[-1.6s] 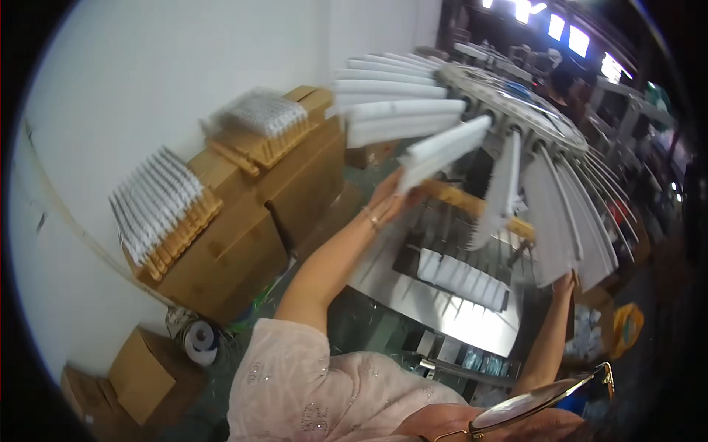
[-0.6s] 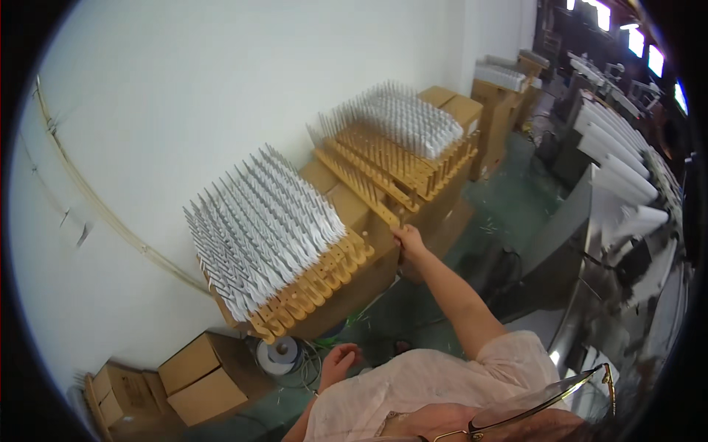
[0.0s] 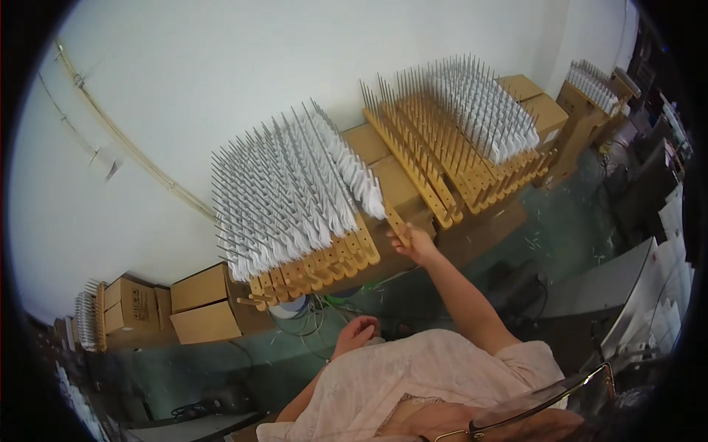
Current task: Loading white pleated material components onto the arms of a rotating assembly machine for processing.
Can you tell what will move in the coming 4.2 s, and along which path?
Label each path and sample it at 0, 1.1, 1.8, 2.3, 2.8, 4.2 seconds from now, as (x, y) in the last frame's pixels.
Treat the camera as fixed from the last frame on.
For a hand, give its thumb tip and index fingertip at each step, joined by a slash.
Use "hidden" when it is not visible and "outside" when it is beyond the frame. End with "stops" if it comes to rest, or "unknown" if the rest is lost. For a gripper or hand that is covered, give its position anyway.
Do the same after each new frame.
wooden pin rack with white pieces: (360, 179) (379, 424) outside hidden outside (577, 436)
left hand: (372, 327)/(376, 320) (294, 260)/(291, 217) (498, 409)/(502, 407) (536, 438)/(541, 433) (554, 432)/(559, 430) (515, 441)/outside
right hand: (399, 227)/(392, 226) outside/(428, 436) unknown

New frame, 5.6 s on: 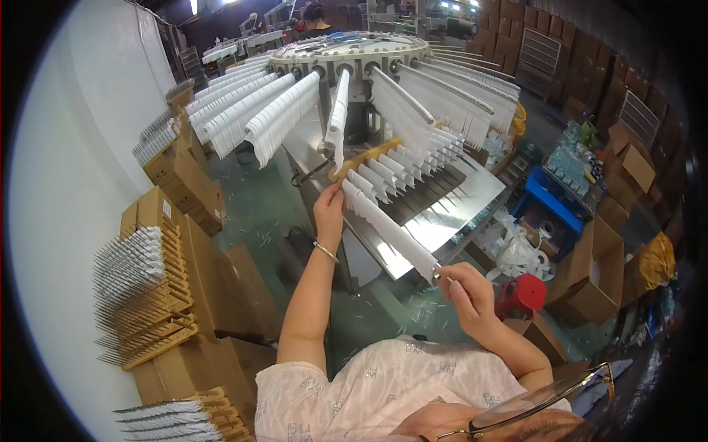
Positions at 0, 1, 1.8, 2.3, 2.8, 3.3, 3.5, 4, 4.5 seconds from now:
thin metal transfer rod: (389, 227) (476, 275) (538, 166) (557, 188) (560, 191) (557, 189) (557, 189) (565, 195) (573, 190)
bunch of white pleated pieces: (387, 232) (478, 279) (541, 158) (562, 193) (566, 200) (563, 197) (562, 195) (573, 202) (575, 192)
left hand: (341, 191)/(345, 186) (407, 255)/(399, 262) (542, 211)/(544, 214) (562, 195)/(568, 188) (570, 207)/(571, 203) (562, 202)/(565, 201) (564, 187)/(566, 186) (563, 201)/(564, 200) (546, 150)/(550, 146)
right hand: (454, 283)/(444, 274) (541, 279)/(539, 275) (543, 220)/(545, 215) (576, 221)/(575, 217) (580, 227)/(579, 223) (577, 224)/(577, 221) (580, 224)/(579, 221) (580, 222)/(579, 219) (596, 231)/(596, 226)

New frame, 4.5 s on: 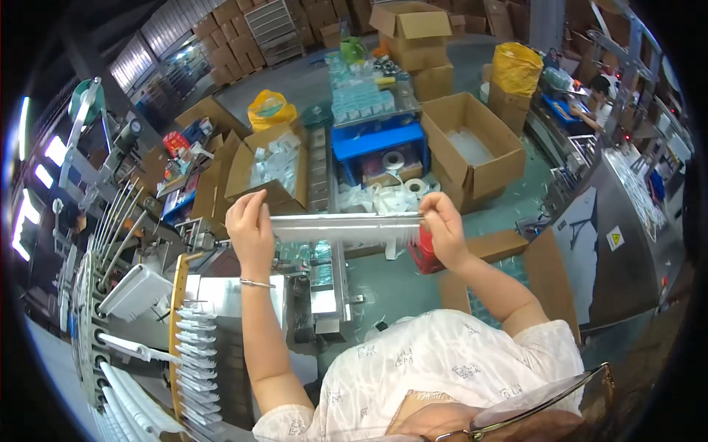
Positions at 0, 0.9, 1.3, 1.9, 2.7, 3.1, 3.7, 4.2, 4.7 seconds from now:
thin metal transfer rod: (345, 218) (337, 210) (338, 216) (291, 212) (187, 182) (139, 234) (141, 231) (144, 228) (214, 161)
bunch of white pleated pieces: (345, 230) (342, 224) (343, 226) (303, 222) (194, 200) (152, 248) (148, 246) (143, 253) (143, 253)
left hand: (269, 207)/(269, 194) (314, 210)/(317, 191) (259, 226)/(265, 220) (231, 248)/(232, 243) (169, 244)/(151, 231) (248, 307)/(240, 298) (286, 359)/(282, 356) unknown
right hand: (429, 212)/(423, 208) (422, 190)/(415, 186) (434, 189)/(427, 185) (359, 159)/(353, 160) (244, 124)/(237, 131) (176, 179)/(173, 184) (182, 164)/(184, 187) (190, 158)/(191, 181) (281, 92)/(277, 112)

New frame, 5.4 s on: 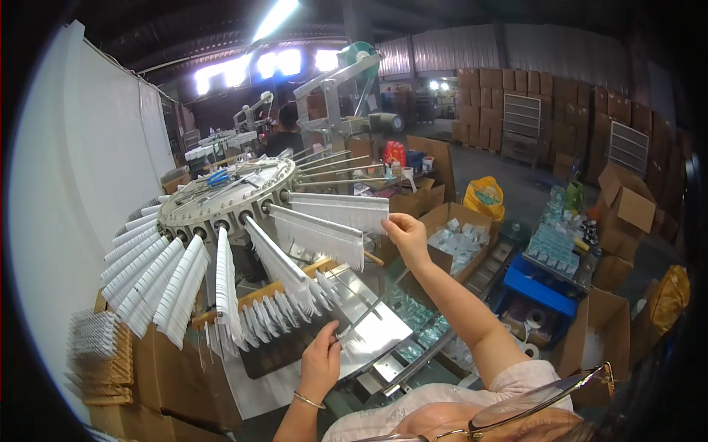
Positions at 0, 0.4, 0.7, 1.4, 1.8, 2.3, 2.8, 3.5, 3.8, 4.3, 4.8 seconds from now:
thin metal transfer rod: (360, 320) (358, 321) (363, 299) (395, 297) (381, 329) (273, 409) (247, 391) (265, 392) (267, 392) (300, 407) (271, 386)
bunch of white pleated pieces: hidden hidden hidden hidden hidden (239, 334) (274, 377) (287, 382) (285, 382) (307, 409) (280, 376)
left hand: (338, 344)/(337, 324) (337, 348)/(335, 329) (333, 343)/(328, 323) (374, 338)/(369, 320) (380, 352)/(369, 326) (224, 355)/(227, 351) (236, 348)/(245, 345) (240, 346)/(251, 342) (243, 351)/(249, 340) (259, 371)/(265, 356) (257, 348)/(244, 320)
right hand: (387, 221)/(385, 218) (386, 221)/(385, 222) (398, 243)/(397, 245) (409, 362)/(411, 348) (365, 391)/(371, 384) outside (279, 432)/(267, 424) (297, 433)/(286, 426) (300, 435)/(290, 428) outside (308, 432)/(303, 425)

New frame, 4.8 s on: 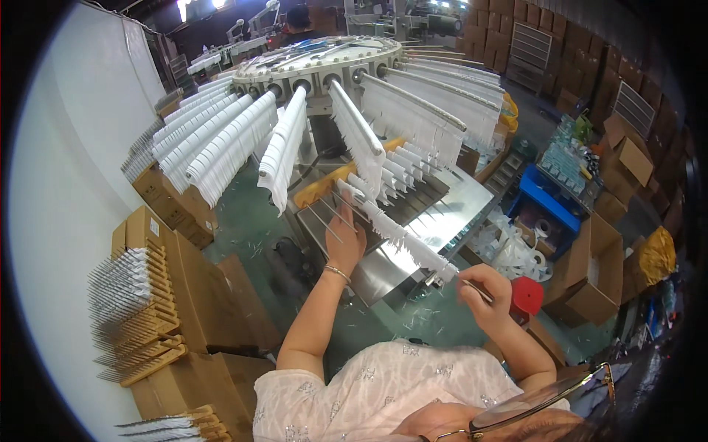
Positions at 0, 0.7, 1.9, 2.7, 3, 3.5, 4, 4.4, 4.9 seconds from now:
thin metal transfer rod: (418, 246) (403, 237) (513, 192) (521, 140) (523, 142) (531, 138) (520, 137) (515, 122) (498, 76)
bunch of white pleated pieces: (407, 241) (393, 233) (514, 196) (522, 150) (528, 149) (529, 145) (520, 148) (518, 130) (495, 85)
left hand: (355, 225)/(345, 192) (357, 222)/(347, 188) (478, 226)/(481, 237) (532, 146)/(533, 141) (520, 134)/(521, 131) (494, 121)/(495, 120) (480, 129)/(480, 129) (480, 113)/(478, 112) (455, 75)/(455, 62)
right hand: (467, 287)/(463, 278) (465, 296)/(454, 282) (553, 211)/(554, 210) (549, 161)/(548, 159) (555, 158)/(553, 157) (564, 149)/(561, 147) (554, 135)/(551, 135) (551, 123)/(547, 125) (534, 84)/(527, 84)

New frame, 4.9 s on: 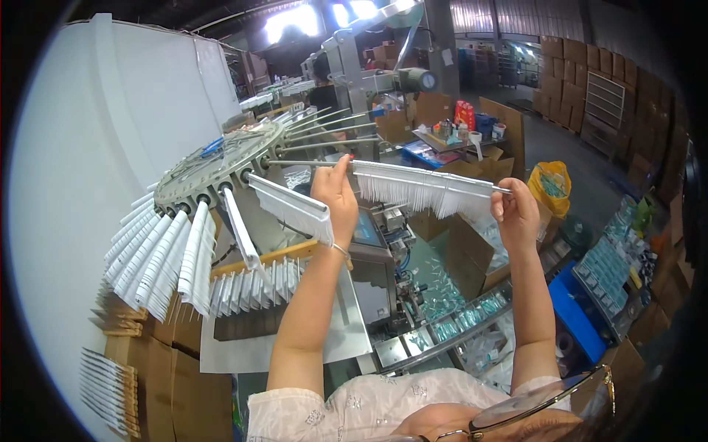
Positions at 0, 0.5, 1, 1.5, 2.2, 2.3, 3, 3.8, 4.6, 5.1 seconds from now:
thin metal transfer rod: (429, 176) (345, 164) (348, 163) (342, 163) (393, 166) (404, 168) (368, 283) (353, 286) (358, 273) (351, 305)
bunch of white pleated pieces: (426, 190) (336, 176) (344, 175) (338, 172) (332, 175) stops
left hand: (347, 180)/(348, 160) (361, 313)/(362, 297) (320, 346)/(321, 337) (319, 344)/(319, 340) (318, 344)/(320, 341) (318, 344)/(320, 341) (347, 309)/(350, 288) (322, 324)/(321, 305) (332, 313)/(326, 290) (350, 330)/(351, 297)
right hand: (518, 182)/(505, 182) (408, 160)/(401, 161) (424, 151)/(410, 168) (416, 153)/(403, 172) (463, 154)/(444, 171) (473, 156)/(453, 172) (443, 223)/(412, 241) (384, 187)/(383, 189) (386, 281)/(388, 272) (351, 369)/(351, 364)

